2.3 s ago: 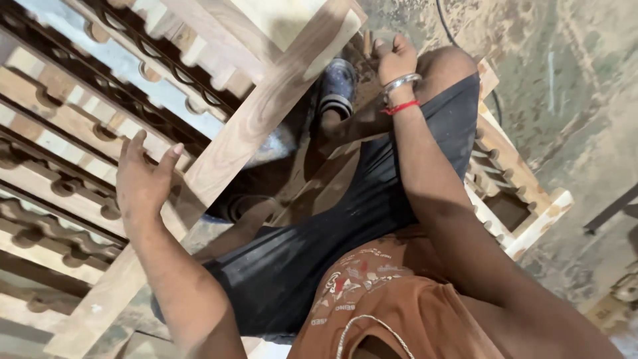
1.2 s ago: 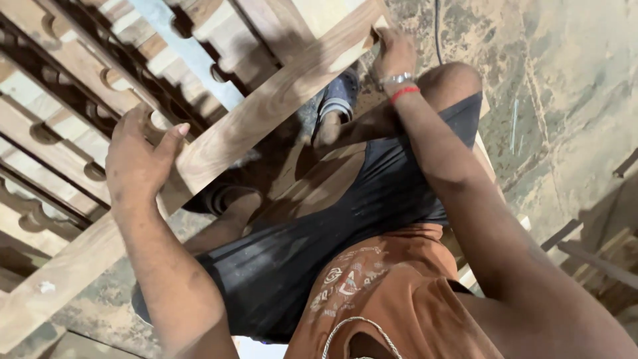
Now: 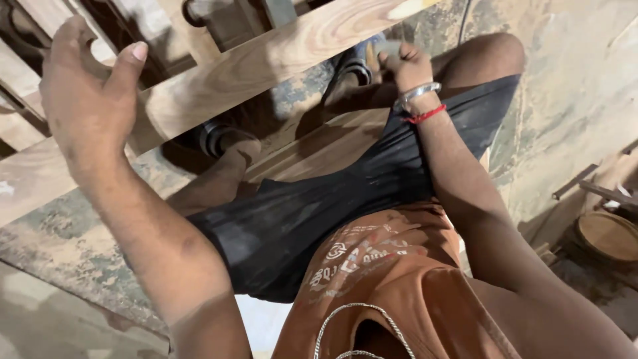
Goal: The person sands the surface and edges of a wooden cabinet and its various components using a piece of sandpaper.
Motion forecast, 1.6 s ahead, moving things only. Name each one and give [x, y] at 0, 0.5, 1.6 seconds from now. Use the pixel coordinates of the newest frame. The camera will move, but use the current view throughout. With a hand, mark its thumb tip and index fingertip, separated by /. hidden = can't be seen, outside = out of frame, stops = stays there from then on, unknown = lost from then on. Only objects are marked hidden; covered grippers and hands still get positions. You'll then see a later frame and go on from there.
folded piece of sandpaper: [381, 54] [381, 33] [400, 8]
left hand: [137, 64]/[74, 25] [153, 52]/[83, 18] [173, 48]/[111, 18]
right hand: [384, 54]/[382, 56] [390, 42]/[382, 28] [409, 9]/outside

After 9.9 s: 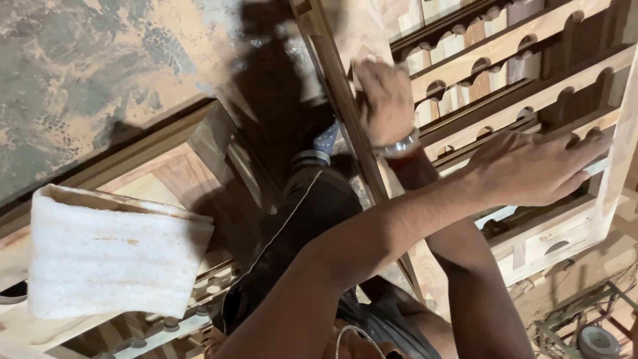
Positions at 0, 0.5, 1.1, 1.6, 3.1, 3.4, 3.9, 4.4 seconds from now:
folded piece of sandpaper: [359, 70] [375, 61] [371, 28] [343, 40] [341, 4] outside [321, 1] outside
left hand: [588, 168]/[614, 131] [569, 167]/[591, 127] [582, 162]/[605, 118] [588, 149]/[607, 99] [597, 135]/[616, 76] [597, 130]/[616, 74] [589, 122]/[606, 62] [584, 128]/[596, 73]
right hand: [368, 76]/[358, 62] [389, 87]/[377, 72] [381, 36]/[373, 27] [358, 45]/[343, 32] [348, 5]/[343, 2] [322, 6]/outside [343, 19]/outside outside

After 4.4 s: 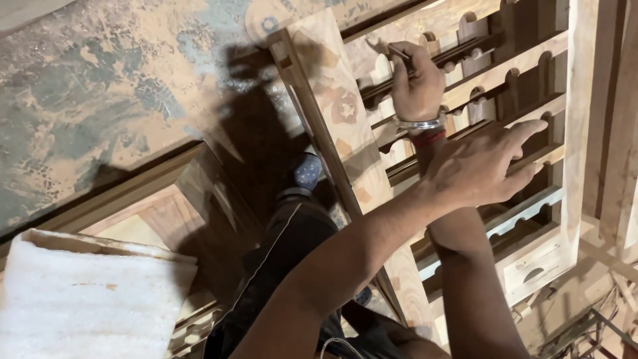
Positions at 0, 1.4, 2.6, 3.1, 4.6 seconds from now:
folded piece of sandpaper: [389, 51] [363, 67] [408, 1] [361, 8] [434, 21]
left hand: [532, 163]/[535, 119] [536, 164]/[539, 114] [546, 156]/[559, 110] [535, 131]/[534, 86] [434, 190]/[429, 194]
right hand: [394, 57]/[389, 44] [373, 77]/[362, 56] [407, 3]/outside [361, 13]/[353, 2] [454, 33]/[443, 9]

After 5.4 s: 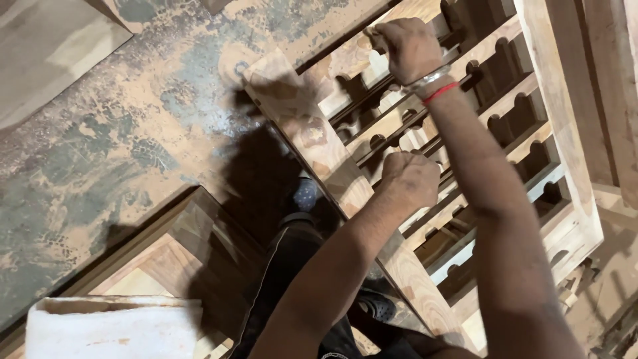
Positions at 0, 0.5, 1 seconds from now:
folded piece of sandpaper: [376, 37] [384, 51] [523, 283]
left hand: [422, 186]/[417, 192] [422, 196]/[421, 189] [431, 283]/[418, 265]
right hand: [385, 41]/[376, 37] [388, 51]/[383, 52] [540, 286]/[525, 295]

